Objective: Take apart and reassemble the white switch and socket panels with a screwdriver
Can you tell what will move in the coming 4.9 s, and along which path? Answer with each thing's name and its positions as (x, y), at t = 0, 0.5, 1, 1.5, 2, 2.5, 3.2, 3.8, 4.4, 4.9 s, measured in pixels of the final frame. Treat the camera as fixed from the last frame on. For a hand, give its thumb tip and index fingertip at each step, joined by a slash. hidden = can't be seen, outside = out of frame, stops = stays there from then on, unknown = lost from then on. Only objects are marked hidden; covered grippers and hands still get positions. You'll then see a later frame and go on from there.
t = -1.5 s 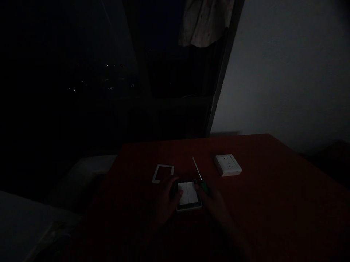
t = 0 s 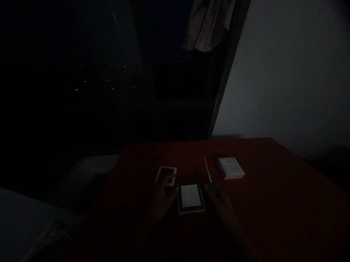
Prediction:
green-handled screwdriver: (211, 181) (213, 181) (213, 181) (214, 181) (214, 182) (212, 182) (211, 183) (207, 185) (206, 184) (203, 185)
white square cover frame: (166, 176) (167, 177) (169, 173) (187, 189) (191, 195) stops
left hand: (176, 187)/(176, 175) (164, 186)/(171, 167) (169, 184)/(173, 162) (184, 205)/(188, 173) (190, 214)/(195, 181) (191, 214)/(194, 184) (191, 213)/(192, 184) (193, 212)/(190, 182) (192, 217)/(189, 182) (192, 212)/(189, 183)
right hand: (206, 186)/(203, 191) (207, 188)/(206, 195) (207, 188)/(207, 194) (208, 188)/(208, 196) (208, 188)/(208, 196) (206, 190)/(205, 194) (205, 191)/(203, 191) (201, 193)/(203, 196) (206, 191)/(201, 192) (200, 196)/(200, 187)

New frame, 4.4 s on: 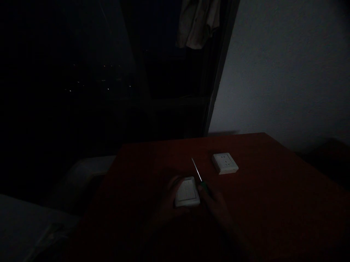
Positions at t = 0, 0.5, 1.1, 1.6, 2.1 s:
green-handled screwdriver: (201, 180) (199, 181) (198, 181) (201, 180) (235, 181)
white square cover frame: (186, 191) (186, 192) (186, 193) (187, 192) (204, 171)
white switch panel body: (186, 193) (186, 193) (186, 194) (187, 193) (204, 172)
left hand: (188, 212)/(185, 179) (188, 207)/(185, 180) (187, 211)/(185, 181) (185, 210)/(186, 180) (205, 185)/(205, 162)
right hand: (201, 187)/(197, 187) (196, 192)/(195, 183) (196, 193)/(195, 182) (200, 188)/(198, 184) (239, 188)/(235, 184)

